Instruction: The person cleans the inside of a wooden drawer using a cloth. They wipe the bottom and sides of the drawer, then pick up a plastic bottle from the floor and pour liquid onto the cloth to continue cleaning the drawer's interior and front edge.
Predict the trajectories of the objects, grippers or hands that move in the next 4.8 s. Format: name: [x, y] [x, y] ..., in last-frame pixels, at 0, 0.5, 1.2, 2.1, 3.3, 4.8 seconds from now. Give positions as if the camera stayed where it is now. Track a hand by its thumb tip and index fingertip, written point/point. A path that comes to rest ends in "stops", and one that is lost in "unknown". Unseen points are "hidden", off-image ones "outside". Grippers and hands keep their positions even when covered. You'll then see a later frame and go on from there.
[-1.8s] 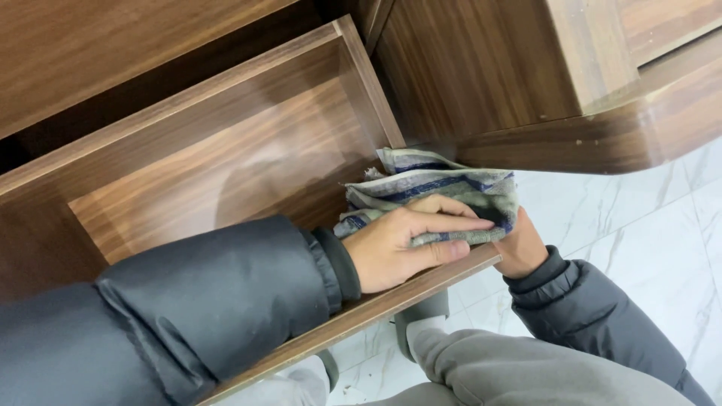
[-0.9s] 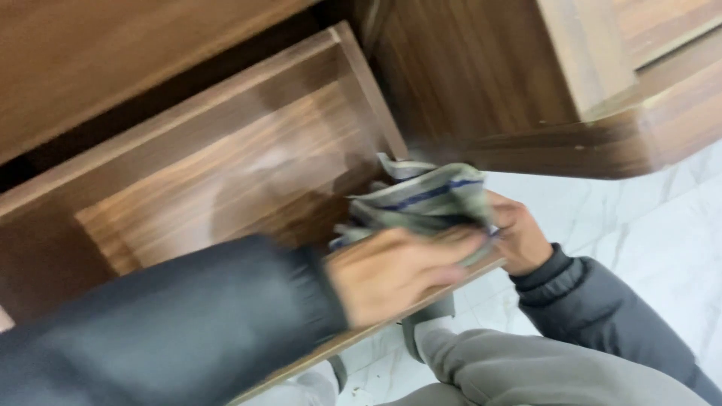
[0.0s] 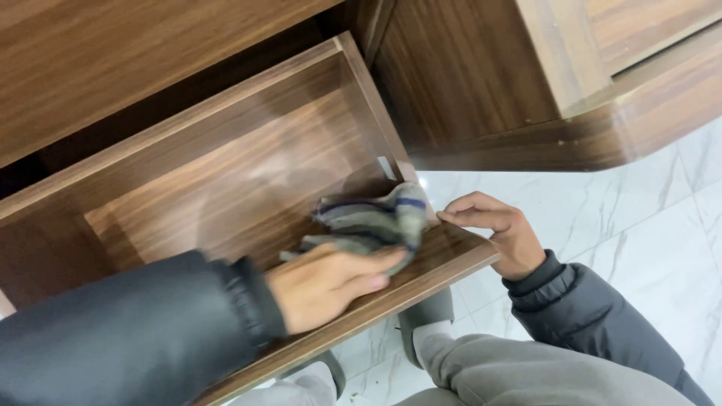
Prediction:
striped grey and blue cloth: [372, 223] [375, 230] [384, 231] [402, 211] [389, 218] [366, 228]
left hand: [384, 276]/[405, 251] [407, 268]/[434, 240] [394, 306]/[428, 267] [445, 257]/[477, 229] [407, 259]/[436, 237] [367, 281]/[398, 253]
right hand: [463, 247]/[443, 218] [463, 240]/[448, 218] [457, 245]/[449, 222] [445, 243]/[445, 226] [445, 228]/[439, 216] [540, 213]/[467, 201]

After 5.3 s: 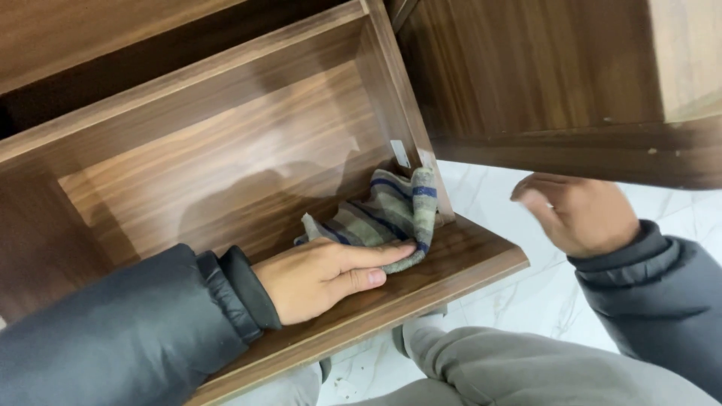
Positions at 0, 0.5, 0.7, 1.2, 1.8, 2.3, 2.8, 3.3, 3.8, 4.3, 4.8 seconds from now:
striped grey and blue cloth: [378, 219] [417, 189] [429, 180] [424, 165] [313, 257] [313, 262] [347, 255] [347, 258] [362, 246] [359, 250] [326, 262]
left hand: [381, 274]/[413, 246] [463, 241]/[478, 242] [488, 236]/[469, 244] [483, 219]/[470, 230] [349, 303]/[383, 278] [358, 327]/[400, 292] [380, 314]/[416, 284] [378, 316]/[415, 287] [394, 302]/[431, 276] [391, 310]/[428, 280] [353, 311]/[391, 284]
right hand: [521, 193]/[518, 197] [486, 191]/[487, 242] [484, 195]/[483, 241] [495, 206]/[487, 232] [493, 193]/[531, 224] [503, 191]/[491, 216] [523, 199]/[531, 225] [514, 214]/[446, 218] [514, 216]/[445, 214] [521, 205]/[453, 220] [512, 207]/[476, 194]

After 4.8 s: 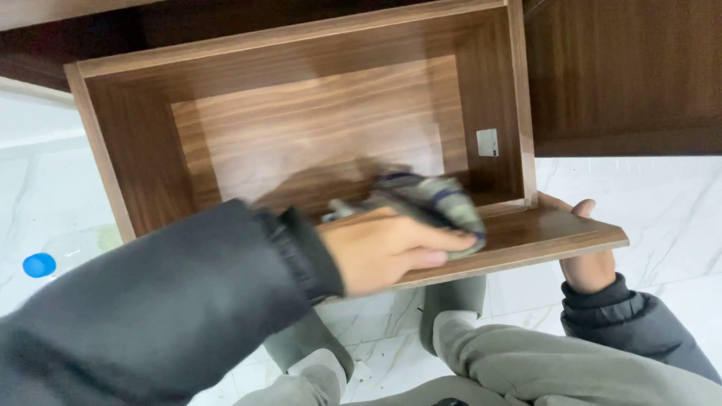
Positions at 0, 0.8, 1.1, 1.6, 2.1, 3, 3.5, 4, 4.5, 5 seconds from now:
striped grey and blue cloth: [420, 208] [393, 227] [479, 200] [483, 193] [442, 203] [398, 221] [481, 197] [340, 219] [315, 230] [312, 225]
left hand: [442, 254]/[476, 241] [376, 287]/[422, 258] [511, 254]/[543, 238] [506, 254]/[549, 238] [468, 261]/[508, 241] [377, 291]/[427, 259] [459, 264]/[505, 237] [342, 289]/[393, 263] [291, 306]/[346, 265] [271, 241]/[320, 194]
right hand: [583, 211]/[538, 200] [635, 211]/[555, 191] [637, 205]/[556, 190] [622, 205]/[547, 188] [634, 223]/[555, 194] [627, 220]/[551, 194] [636, 224]/[577, 191] [630, 217]/[565, 189] [664, 215]/[603, 182] [501, 238]/[453, 162]

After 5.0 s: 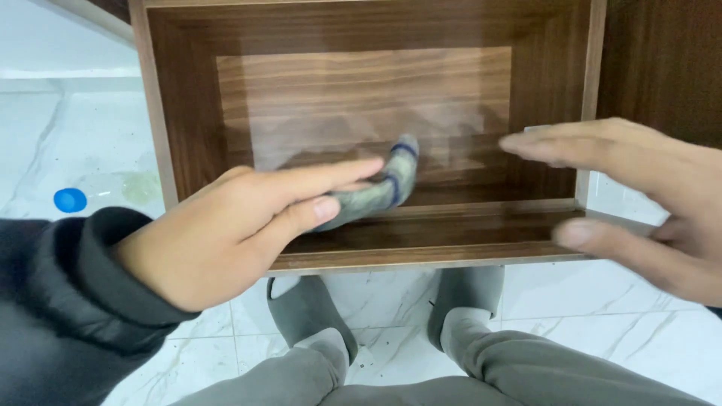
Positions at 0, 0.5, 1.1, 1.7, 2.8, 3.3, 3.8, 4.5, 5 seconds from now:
striped grey and blue cloth: [370, 192] [433, 182] [451, 135] [368, 131] [411, 142] [476, 69] [525, 100] [413, 188] [394, 131]
left hand: [328, 202]/[379, 162] [319, 164]/[331, 79] [328, 220]/[328, 135] [294, 103]/[300, 105] [396, 86]/outside unknown
right hand: [565, 231]/[523, 147] [441, 197]/[428, 182] [499, 141]/[459, 137] [447, 165]/[449, 151] [479, 66]/[425, 47] outside outside [432, 191]/[412, 186] [400, 87]/[380, 95]

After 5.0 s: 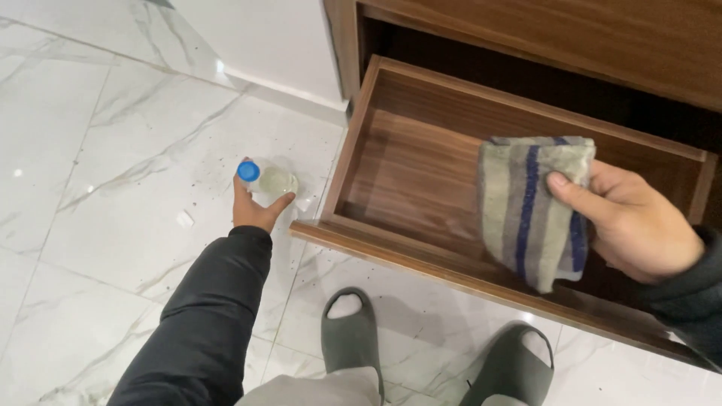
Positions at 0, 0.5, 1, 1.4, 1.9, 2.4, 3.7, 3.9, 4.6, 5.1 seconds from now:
striped grey and blue cloth: [534, 209] [526, 200] [549, 213] [553, 216] [551, 210] [587, 198] [543, 288] [466, 271] [431, 252] [368, 224]
clear plastic bottle with blue cap: [267, 180] [185, 153] [444, 188] [463, 181] [459, 176] [219, 121] [273, 181] stops
left hand: [291, 194]/[247, 160] [233, 173]/[181, 132] [435, 227]/[428, 164] [443, 217]/[418, 177] [449, 220]/[440, 158] [250, 124]/[220, 105] [321, 251]/[310, 217] [317, 245]/[309, 216] [328, 247]/[319, 214] [338, 260]/[320, 206]
right hand: [554, 180]/[529, 180] [561, 169]/[526, 158] [585, 172]/[547, 167] [583, 179]/[542, 183] [603, 175]/[537, 162] [623, 175]/[574, 156] [584, 318]/[520, 312] [487, 306]/[446, 279] [460, 284]/[412, 250] [383, 244]/[346, 235]

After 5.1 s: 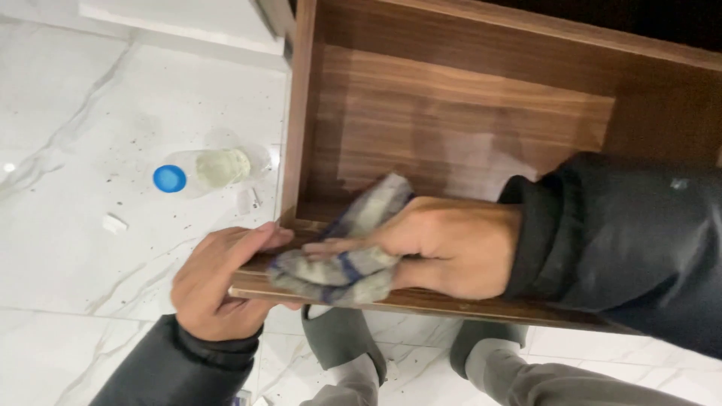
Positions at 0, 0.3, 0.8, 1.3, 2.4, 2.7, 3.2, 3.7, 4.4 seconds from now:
striped grey and blue cloth: [342, 254] [541, 259] [407, 262] [377, 260] [256, 245] [370, 240] [338, 250] [332, 250] [294, 244]
left hand: [311, 293]/[271, 226] [265, 266]/[263, 238] [269, 263]/[266, 245] [279, 258]/[269, 247] [269, 263]/[261, 248] [273, 269]/[271, 235] [280, 246]/[273, 231] [280, 248]/[271, 226] [274, 242]/[265, 224]
right hand: [369, 287]/[314, 268] [580, 299]/[525, 273] [443, 288]/[379, 267] [414, 282]/[356, 267] [297, 267]/[245, 250] [407, 256]/[355, 254] [366, 271]/[374, 276] [354, 277]/[353, 271] [328, 266]/[333, 269]

